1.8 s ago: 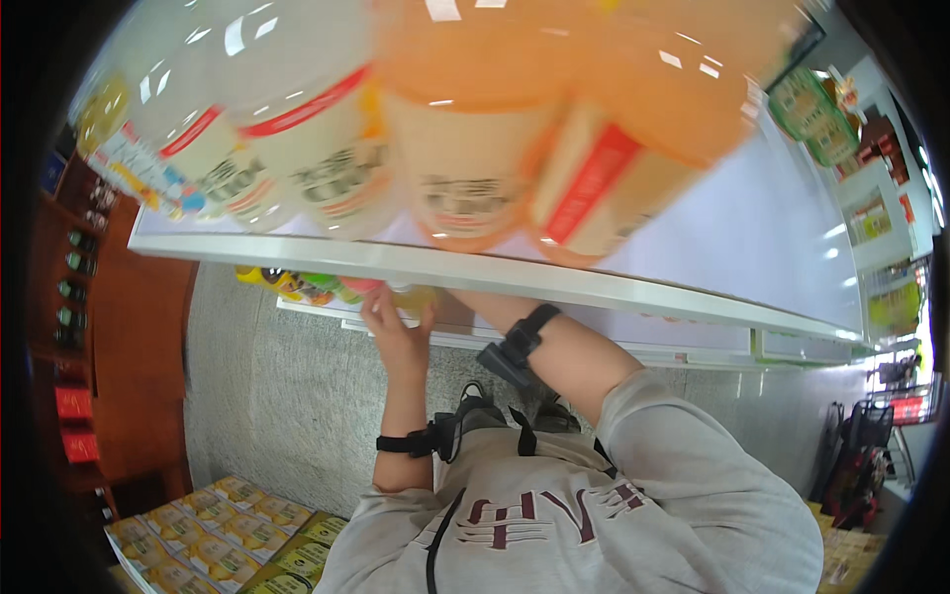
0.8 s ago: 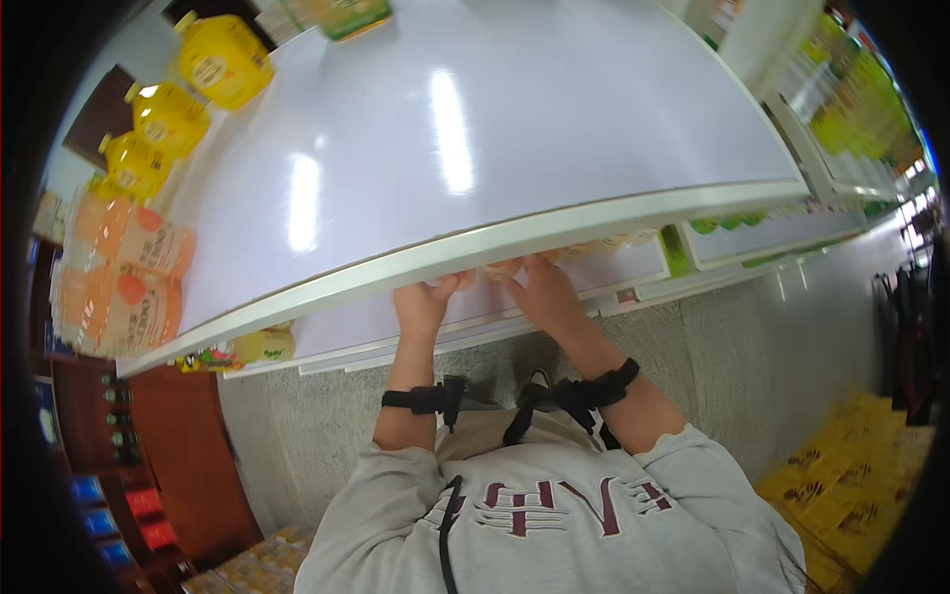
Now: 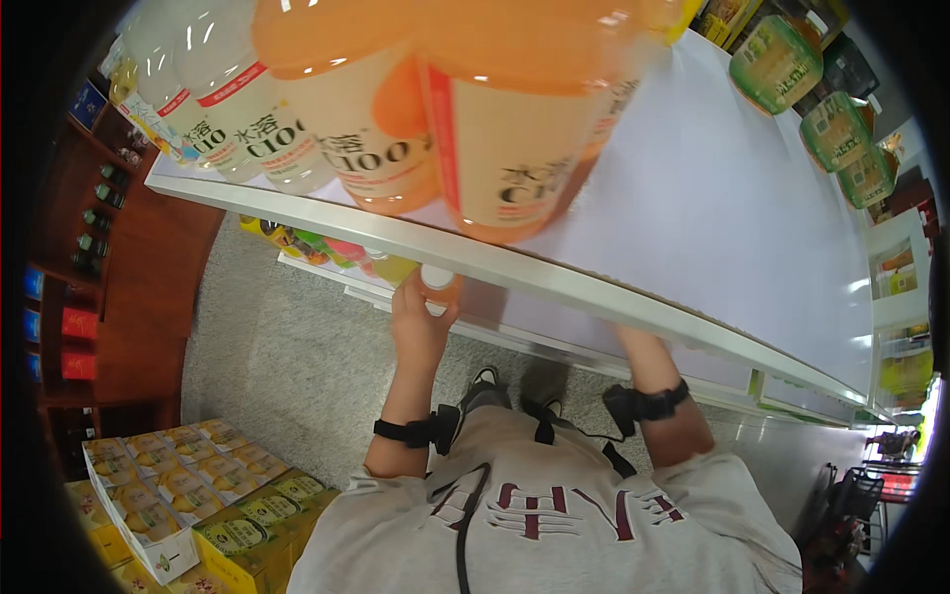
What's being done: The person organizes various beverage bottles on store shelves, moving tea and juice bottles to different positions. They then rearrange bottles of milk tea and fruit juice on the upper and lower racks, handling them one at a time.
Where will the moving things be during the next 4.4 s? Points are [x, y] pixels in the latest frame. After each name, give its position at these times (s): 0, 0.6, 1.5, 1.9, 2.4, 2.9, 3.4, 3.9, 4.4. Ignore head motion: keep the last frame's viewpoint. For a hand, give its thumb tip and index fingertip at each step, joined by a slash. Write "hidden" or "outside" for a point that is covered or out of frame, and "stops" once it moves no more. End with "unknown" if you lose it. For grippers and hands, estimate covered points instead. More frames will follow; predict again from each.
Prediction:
small orange juice bottle: hidden hidden [708, 334] [612, 309] [476, 292] [493, 278] [487, 289] stops
cloudy white juice bottle: hidden hidden [770, 366] [746, 355] [670, 313] [525, 245] [514, 247] stops
left hand: [456, 298]/[420, 276] [437, 295]/[412, 273] [707, 336]/[708, 302] [614, 307]/[596, 281] [495, 296]/[451, 284] [511, 300]/[467, 270] [504, 310]/[458, 288] [682, 343]/[678, 333] [754, 352]/[754, 335]
right hand: [592, 269]/[601, 258] [470, 292]/[478, 277] [728, 363]/[749, 342] [714, 343]/[723, 341] [657, 314]/[665, 295] [525, 260]/[535, 221] [548, 289]/[554, 239] [692, 394]/[689, 378] [755, 387]/[765, 373]

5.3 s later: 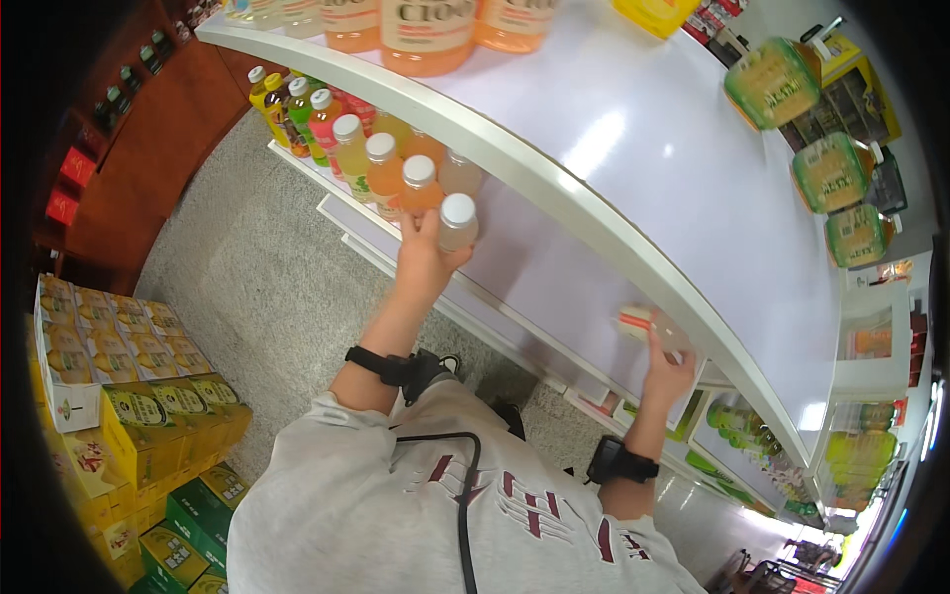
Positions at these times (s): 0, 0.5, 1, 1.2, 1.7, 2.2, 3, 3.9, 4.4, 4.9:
cloudy white juice bottle: [456, 226] [475, 216] [461, 227] stops
cloudy white juice bottle: [652, 327] [520, 206] [523, 203] [502, 226] stops
yellow pomelo tea bottle: hidden hidden hidden hidden [867, 449] [867, 449] [865, 431] [857, 424] [858, 412] [864, 467]
yellow pomelo tea bottle: hidden hidden hidden hidden [865, 462] [865, 462] [868, 458] [869, 407] [872, 375] [884, 427]
left hand: [467, 250]/[444, 211] [475, 246]/[452, 203] [462, 276]/[447, 237] [433, 285]/[435, 263] [644, 410]/[654, 406] [829, 455]/[849, 432] [838, 438]/[850, 413] [827, 444]/[835, 423] [826, 441]/[832, 427] [846, 491]/[866, 475]
right hand: [654, 336]/[676, 329] [504, 228]/[538, 206] [513, 246]/[538, 214] [537, 321]/[551, 299] [668, 504]/[669, 498] [769, 560]/[773, 553] [845, 462]/[858, 439] [851, 416]/[865, 381] [840, 390]/[851, 363] [851, 492]/[863, 486]

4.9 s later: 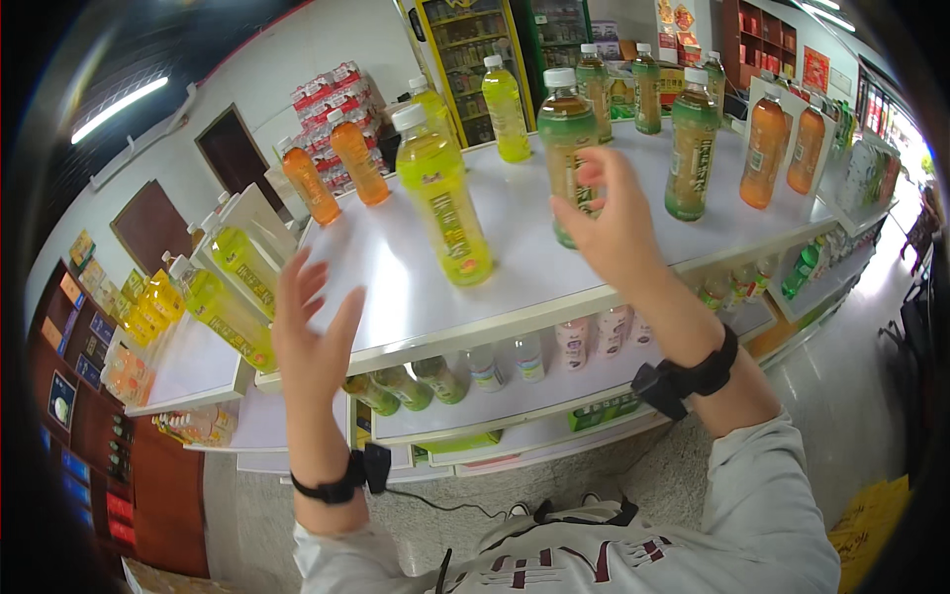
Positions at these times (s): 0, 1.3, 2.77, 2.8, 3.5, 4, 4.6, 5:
yellow pomelo tea bottle: [444, 198] [236, 287] [233, 309] stops
green jasmine tea bottle: [570, 156] [312, 220] [277, 259] stops
green jasmine tea bottle: [690, 147] [690, 147] [690, 147] [690, 147] [486, 150] [268, 296] [266, 283] [284, 271]
orange honey tea bottle: [763, 148] [763, 148] [763, 148] [763, 148] [747, 147] [649, 89] [335, 221] [323, 238]
left hand: [357, 293]/[309, 252] [286, 311]/[229, 309] [680, 180]/[624, 140] [685, 178]/[627, 135] [509, 179]/[447, 180] [310, 311]/[271, 321] [319, 303]/[273, 310] [313, 300]/[281, 316]
right hand: [548, 208]/[572, 156] [327, 239]/[329, 213] [766, 151]/[775, 134] [769, 148]/[782, 130] [747, 165]/[750, 149] [648, 116]/[646, 99] [336, 269]/[348, 231] [348, 287]/[331, 242]

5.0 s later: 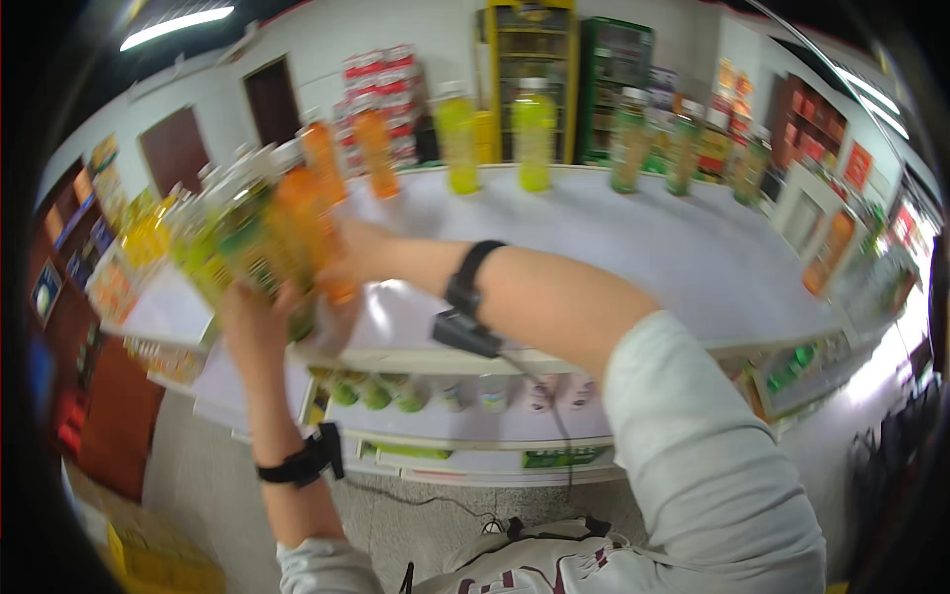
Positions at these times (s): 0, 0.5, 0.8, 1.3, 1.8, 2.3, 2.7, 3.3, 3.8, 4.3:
green jasmine tea bottle: [263, 252] [246, 272] stops
orange honey tea bottle: [830, 249] [830, 249] [830, 249] [815, 232] [797, 231] [664, 160] [326, 242] [292, 267] stops
left hand: [286, 287]/[252, 294] [386, 238]/[360, 255] [809, 243]/[794, 234] [818, 262]/[797, 227] [801, 249]/[784, 224] [665, 195]/[605, 157] [326, 272]/[286, 265] [292, 287]/[262, 287] [281, 311]/[250, 310] [292, 428]/[282, 425]
right hand: [321, 284]/[317, 234] [810, 254]/[802, 239] [827, 329]/[831, 320] [815, 342]/[821, 325] [813, 337]/[821, 318] [812, 339]/[823, 319] [814, 342]/[825, 320] [814, 344]/[825, 323] stops

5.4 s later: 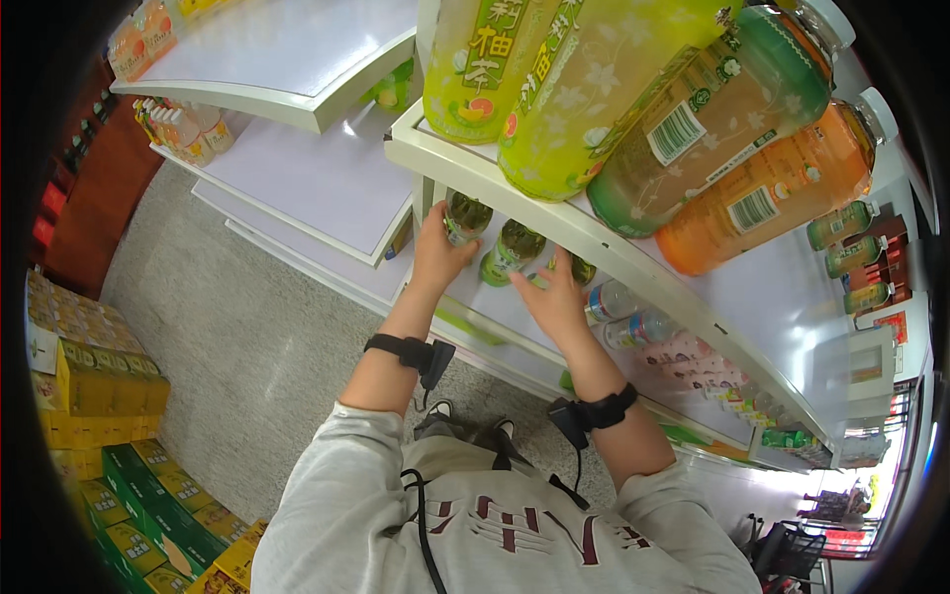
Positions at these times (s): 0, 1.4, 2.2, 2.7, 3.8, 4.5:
small green-capped tea bottle: [465, 218] [453, 241] stops
small green-capped tea bottle: [511, 252] [479, 189] [482, 231] stops
small green-capped tea bottle: [576, 272] [576, 272] [576, 272] [576, 272] [525, 275] [500, 275]
clear bottle with blue label: [609, 303] [609, 303] [609, 303] [594, 311] [579, 290] [514, 241]
left hand: [475, 241]/[448, 202] [463, 269]/[439, 228] [446, 286]/[425, 257] [530, 306]/[520, 264] [517, 298]/[499, 256] [496, 297]/[473, 261]
right hand: [512, 276]/[547, 248] [470, 208]/[494, 176] [552, 290]/[556, 275] [592, 328]/[614, 317] [572, 286]/[589, 269] [514, 255]/[530, 225]

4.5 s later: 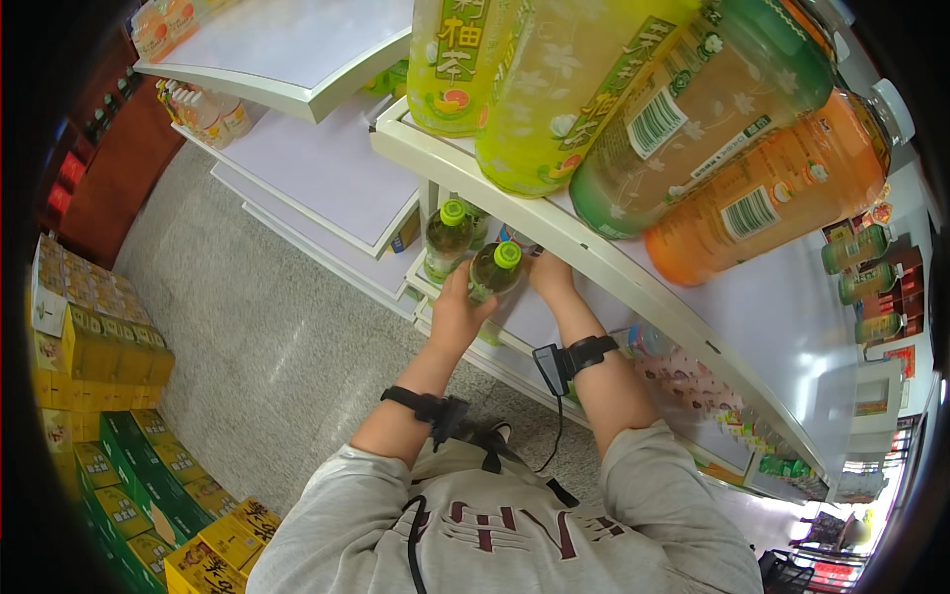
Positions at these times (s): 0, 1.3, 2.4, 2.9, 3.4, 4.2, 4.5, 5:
clear bottle with blue label: [515, 242] [530, 255] hidden hidden hidden hidden hidden hidden
clear bottle with blue label: [638, 342] [638, 342] [637, 358] [642, 360] [595, 325] [530, 306] stops
pink milk tea bottle: hidden hidden [656, 379] [656, 377] [630, 335] [559, 264] [552, 256] [550, 257]
left hand: [492, 297]/[471, 259] [495, 298]/[466, 266] [623, 356]/[627, 331] [627, 356]/[629, 331] [570, 337]/[556, 297] [522, 325]/[500, 289] [524, 324]/[500, 285] [523, 322]/[498, 281]
right hand: [515, 256]/[533, 227] [522, 261]/[541, 231] [660, 372]/[677, 363] [664, 363]/[680, 354] [639, 324]/[649, 316] [544, 278]/[557, 254] [544, 274]/[559, 246] [545, 264]/[551, 249]

